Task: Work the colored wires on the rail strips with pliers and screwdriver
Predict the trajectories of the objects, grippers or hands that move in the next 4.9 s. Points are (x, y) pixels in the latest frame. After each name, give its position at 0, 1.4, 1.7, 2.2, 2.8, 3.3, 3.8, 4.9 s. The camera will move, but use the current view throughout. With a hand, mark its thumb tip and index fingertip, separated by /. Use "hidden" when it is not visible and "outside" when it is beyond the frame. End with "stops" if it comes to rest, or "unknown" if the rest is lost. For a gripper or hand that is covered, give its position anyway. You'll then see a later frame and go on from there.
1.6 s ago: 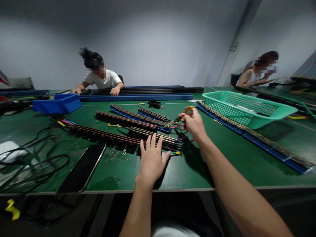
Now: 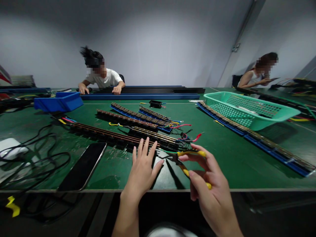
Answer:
yellow-handled pliers: (187, 162) (188, 163) (208, 152) (189, 163) (201, 154) (217, 144) (182, 116) (176, 133)
right hand: (188, 168)/(189, 146) (191, 170)/(193, 150) (211, 159)/(220, 142) (194, 168)/(182, 153) (200, 160)/(197, 146) (223, 151)/(233, 130) (185, 121)/(185, 107) (177, 137)/(168, 128)

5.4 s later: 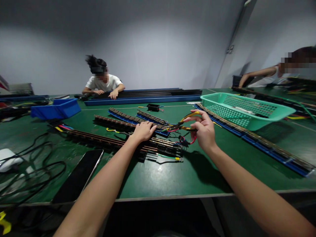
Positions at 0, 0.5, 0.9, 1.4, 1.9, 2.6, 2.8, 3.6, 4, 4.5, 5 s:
yellow-handled pliers: (186, 123) (185, 125) (173, 140) (192, 119) (181, 118) (184, 119) (188, 115) (170, 140) (173, 141) (170, 142) (173, 138)
green wire with yellow ring terminal: (171, 159) (171, 159) (171, 159) (171, 159) (171, 159) (171, 159) (171, 159) (171, 159) (173, 167) (173, 165) (172, 158)
left hand: (156, 127)/(154, 126) (149, 127)/(148, 123) (149, 128)/(148, 125) (149, 128)/(148, 125) (147, 126)/(147, 124) (149, 129)/(148, 129) stops
right hand: (192, 125)/(192, 112) (191, 126)/(188, 116) (177, 146)/(167, 141) (196, 123)/(200, 109) (182, 123)/(179, 112) (187, 122)/(187, 110) (193, 119)/(195, 105) (173, 132)/(170, 125) (170, 125)/(175, 130) (168, 139)/(167, 126) (175, 140)/(169, 123)

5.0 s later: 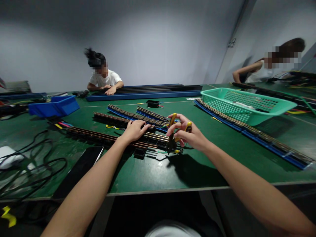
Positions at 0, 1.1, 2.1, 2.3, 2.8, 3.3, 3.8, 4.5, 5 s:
yellow-handled pliers: (172, 133) (186, 128) (182, 143) (182, 143) (194, 121) (198, 119) (197, 118) (177, 123) (171, 124)
right hand: (174, 135)/(169, 118) (186, 133)/(180, 115) (191, 145)/(167, 135) (190, 146)/(167, 137) (193, 125)/(190, 113) (197, 117)/(198, 107) (199, 113)/(206, 105) (171, 126)/(177, 112) (167, 128)/(170, 116)

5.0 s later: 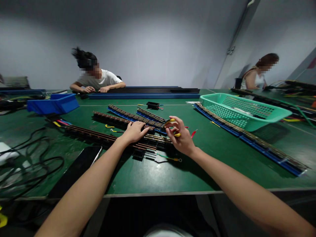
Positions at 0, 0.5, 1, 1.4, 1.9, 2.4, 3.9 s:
right hand: (167, 131)/(170, 118) (168, 135)/(165, 125) (170, 133)/(169, 122) (170, 135)/(166, 127) (170, 134)/(167, 125) (171, 134)/(169, 124) (173, 131)/(173, 120)

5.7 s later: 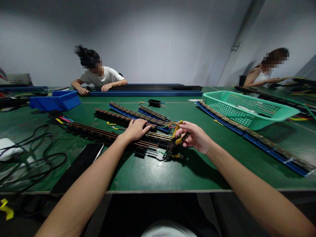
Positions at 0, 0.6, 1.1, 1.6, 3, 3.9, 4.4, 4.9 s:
yellow-handled pliers: (175, 140) (175, 138) (175, 138) (175, 138) (191, 122) (185, 124) stops
right hand: (177, 126)/(177, 126) (180, 134)/(177, 124) (179, 135)/(177, 125) (180, 135)/(177, 125) (201, 117)/(201, 109) (191, 119)/(190, 115) stops

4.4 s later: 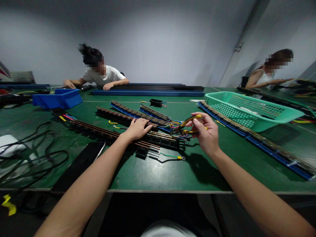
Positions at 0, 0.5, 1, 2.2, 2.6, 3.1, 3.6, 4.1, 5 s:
yellow-handled pliers: (187, 126) (188, 125) (190, 122) (190, 126) (184, 128) (179, 139) (174, 139) (186, 126) (180, 124)
left hand: (151, 126)/(150, 123) (152, 126)/(151, 123) (151, 126)/(150, 124) (152, 126)/(150, 123) (152, 126)/(151, 124) (152, 126)/(150, 123) (151, 126)/(150, 123) (151, 126)/(150, 123) (168, 131)/(170, 116)
right hand: (193, 118)/(192, 116) (194, 119)/(193, 116) (191, 121)/(196, 113) (193, 126)/(197, 116) (183, 129)/(185, 119) (179, 141)/(169, 138) (179, 141)/(168, 140) (185, 126)/(186, 121) (187, 121)/(189, 114)

